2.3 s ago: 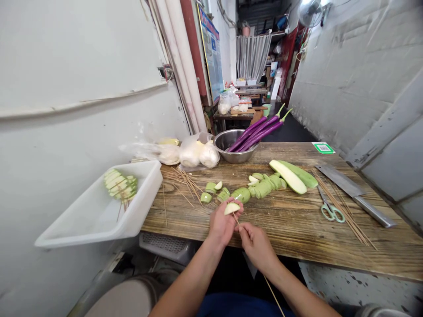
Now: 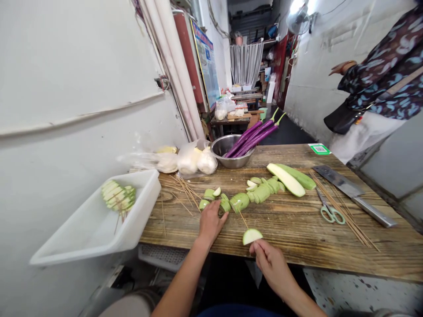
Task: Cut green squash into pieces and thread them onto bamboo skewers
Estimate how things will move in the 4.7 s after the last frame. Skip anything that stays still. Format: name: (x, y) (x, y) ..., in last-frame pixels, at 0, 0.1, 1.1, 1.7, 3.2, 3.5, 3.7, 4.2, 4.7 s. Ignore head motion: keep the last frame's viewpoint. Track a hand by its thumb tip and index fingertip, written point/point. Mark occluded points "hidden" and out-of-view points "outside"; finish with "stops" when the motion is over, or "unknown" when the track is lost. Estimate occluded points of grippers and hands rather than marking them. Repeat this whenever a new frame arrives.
bamboo skewer: (248, 228) (248, 228) (234, 238) (242, 234) hidden (235, 240) stops
half-moon green squash slice: (252, 236) (252, 236) (241, 248) (247, 245) hidden (242, 253) stops
half-moon green squash slice: hidden hidden (216, 209) (218, 200) (215, 204) stops
left hand: (228, 212)/(225, 202) (228, 213)/(225, 201) (214, 199)/(217, 197) (215, 201)/(218, 186) (214, 196)/(219, 193) (212, 195)/(219, 192) (210, 194)/(217, 191) stops
right hand: (254, 243)/(251, 256) (253, 243)/(250, 256) (244, 257)/(242, 269) (250, 256)/(245, 265) unknown

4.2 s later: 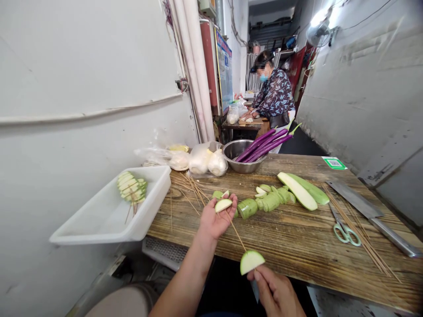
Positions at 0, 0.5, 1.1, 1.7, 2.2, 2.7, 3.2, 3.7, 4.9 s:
bamboo skewer: (244, 248) (244, 248) (244, 249) (246, 250) (248, 252) (251, 254) (248, 254) (248, 245) (241, 232)
half-moon green squash slice: (251, 261) (251, 260) (252, 261) (253, 263) (254, 264) (257, 265) (255, 266) (253, 265) (259, 296)
half-moon green squash slice: (223, 205) (224, 206) (225, 206) (225, 207) (228, 210) (233, 214) (232, 215) (235, 217) (235, 218)
left hand: (219, 198)/(225, 195) (220, 198)/(226, 195) (221, 198)/(226, 196) (221, 199)/(226, 198) (225, 201)/(231, 201) (229, 205)/(235, 207) (229, 205)/(234, 206) (230, 205)/(236, 208) (230, 206)/(238, 208)
right hand: (256, 272)/(249, 283) (256, 274)/(247, 281) (256, 274)/(249, 283) (257, 274)/(249, 284) (258, 277)/(251, 288) (260, 277)/(253, 290) (258, 280)/(252, 294) (251, 242)/(249, 244) (250, 245)/(237, 220)

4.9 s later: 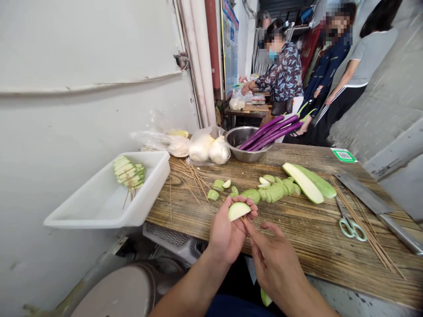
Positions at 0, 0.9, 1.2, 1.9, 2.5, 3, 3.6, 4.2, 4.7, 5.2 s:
bamboo skewer: (246, 226) (249, 227) (248, 228) (248, 230) (252, 235) (259, 246) (268, 249) (276, 222) (276, 223) (274, 226)
half-moon green squash slice: (266, 298) (267, 294) (266, 292) (263, 287) (263, 277) (252, 239) (262, 238) (278, 226) (276, 229) (275, 231)
half-moon green squash slice: (239, 210) (244, 215) (244, 215) (245, 217) (249, 218) (231, 203) (249, 211) (273, 213) (272, 217) (271, 219)
left hand: (233, 197)/(243, 200) (238, 201)/(250, 205) (239, 201)/(250, 206) (239, 203)/(250, 208) (240, 201)/(254, 207) (224, 193)/(233, 193) (240, 196)/(255, 202) (230, 202)/(228, 194) (236, 206)/(235, 192) (233, 211)/(234, 195)
right hand: (256, 240)/(242, 213) (258, 237)/(242, 225) (257, 236)/(242, 227) (255, 234)/(243, 232) (255, 228)/(249, 232) (265, 254)/(255, 258) (266, 248)/(259, 260) (280, 238)/(271, 239) (279, 239)/(270, 241) (277, 241)/(269, 243)

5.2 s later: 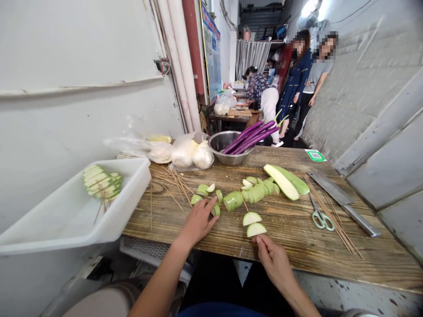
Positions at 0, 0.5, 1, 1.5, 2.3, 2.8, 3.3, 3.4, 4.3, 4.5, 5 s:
bamboo skewer: (255, 225) (252, 226) (243, 237) (232, 245) (233, 245) (236, 247) (237, 246) (236, 246) (236, 239) stops
half-moon green squash slice: (256, 230) (254, 231) (246, 243) (236, 252) (236, 252) (240, 254) (239, 253) (239, 253) (238, 246) stops
half-moon green squash slice: (252, 218) (249, 220) (240, 230) (229, 239) (229, 239) (232, 240) (233, 239) (233, 239) (232, 233) stops
half-moon green squash slice: (215, 210) (210, 210) (205, 200) (208, 202) (209, 203) (212, 206) (215, 206) (216, 206) (222, 212) stops
left hand: (217, 215)/(217, 198) (214, 214)/(212, 207) (207, 196)/(211, 196) (205, 195)/(212, 194) (202, 194)/(215, 195) (207, 196)/(218, 199) (210, 197)/(222, 201) (209, 197)/(222, 201) (216, 201)/(229, 206) stops
right hand: (257, 239)/(251, 242) (255, 241)/(248, 241) (249, 254)/(242, 257) (238, 262)/(233, 273) (239, 262)/(233, 272) (241, 265)/(240, 279) (243, 262)/(237, 274) (242, 260)/(237, 273) (242, 256)/(237, 265) (241, 255)/(235, 263) (240, 256)/(233, 263)

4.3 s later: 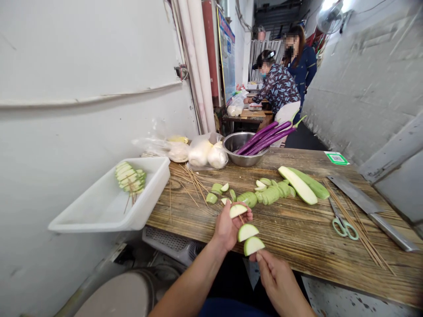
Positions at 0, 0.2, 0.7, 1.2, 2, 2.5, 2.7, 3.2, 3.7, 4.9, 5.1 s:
bamboo skewer: (251, 239) (252, 239) (250, 238) (255, 227) (262, 224) (263, 224) (262, 225) (257, 233) (255, 248) (255, 253) (255, 254)
half-moon green squash slice: (253, 246) (254, 246) (252, 245) (257, 233) (264, 230) (264, 230) (265, 231) (260, 241) (260, 258) (260, 262) (259, 263)
half-moon green squash slice: (247, 232) (248, 232) (246, 232) (252, 221) (259, 219) (260, 218) (260, 219) (254, 227) (252, 243) (251, 246) (251, 248)
half-moon green squash slice: (237, 210) (238, 210) (236, 211) (247, 211) (255, 208) (256, 209) (256, 209) (249, 215) (243, 230) (243, 233) (244, 234)
half-moon green squash slice: (225, 201) (225, 201) (225, 201) (227, 202) (230, 202) (236, 205) (227, 202) (227, 202) (229, 203) (231, 205) (232, 207)
left hand: (231, 199)/(244, 205) (230, 199)/(244, 205) (231, 200)/(243, 204) (226, 201)/(231, 198) (232, 206)/(230, 195) (234, 206)/(231, 206) (225, 200)/(223, 200) (225, 197)/(227, 191) (224, 193)/(231, 193) (225, 193)/(237, 196) (227, 194)/(238, 198)
right hand: (257, 255)/(251, 263) (256, 254)/(250, 262) (255, 254)/(248, 261) (260, 243)/(254, 241) (267, 239)/(260, 241) (268, 238)/(261, 244) (267, 240)/(261, 247) (263, 252)/(256, 260) (264, 270)/(257, 282) (263, 274)/(258, 287) (263, 277)/(256, 289)

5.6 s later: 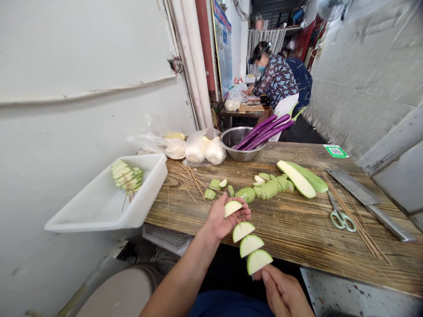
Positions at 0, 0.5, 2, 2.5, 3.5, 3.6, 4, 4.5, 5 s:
bamboo skewer: (254, 251) (254, 251) (253, 252) (255, 252) (257, 236) (261, 235) (257, 237) (262, 235) (253, 222)
half-moon green squash slice: (258, 261) (258, 261) (257, 261) (258, 260) (261, 243) (264, 242) (263, 241) (267, 240) (258, 227)
half-moon green squash slice: (251, 245) (251, 245) (250, 246) (251, 245) (254, 228) (257, 227) (252, 231) (257, 230) (249, 216)
half-moon green squash slice: (243, 231) (243, 231) (243, 232) (244, 232) (247, 214) (249, 213) (242, 221) (246, 219) (241, 206)
half-moon green squash slice: (233, 208) (234, 210) (237, 214) (240, 219) (242, 201) (243, 200) (231, 212) (236, 210) (233, 197)
left hand: (229, 193)/(241, 200) (229, 194)/(243, 203) (230, 199)/(245, 208) (233, 202)/(248, 212) (230, 193)/(244, 192) (229, 195)/(243, 192) (215, 197)/(248, 192) (220, 197)/(248, 194) (235, 196)/(239, 196)
right hand: (263, 275)/(255, 284) (263, 274)/(255, 286) (261, 273)/(255, 285) (261, 270)/(255, 283) (264, 257)/(256, 265) (267, 257)/(260, 260) (272, 252)/(261, 240) (274, 251)/(264, 240) (263, 238)/(256, 232)

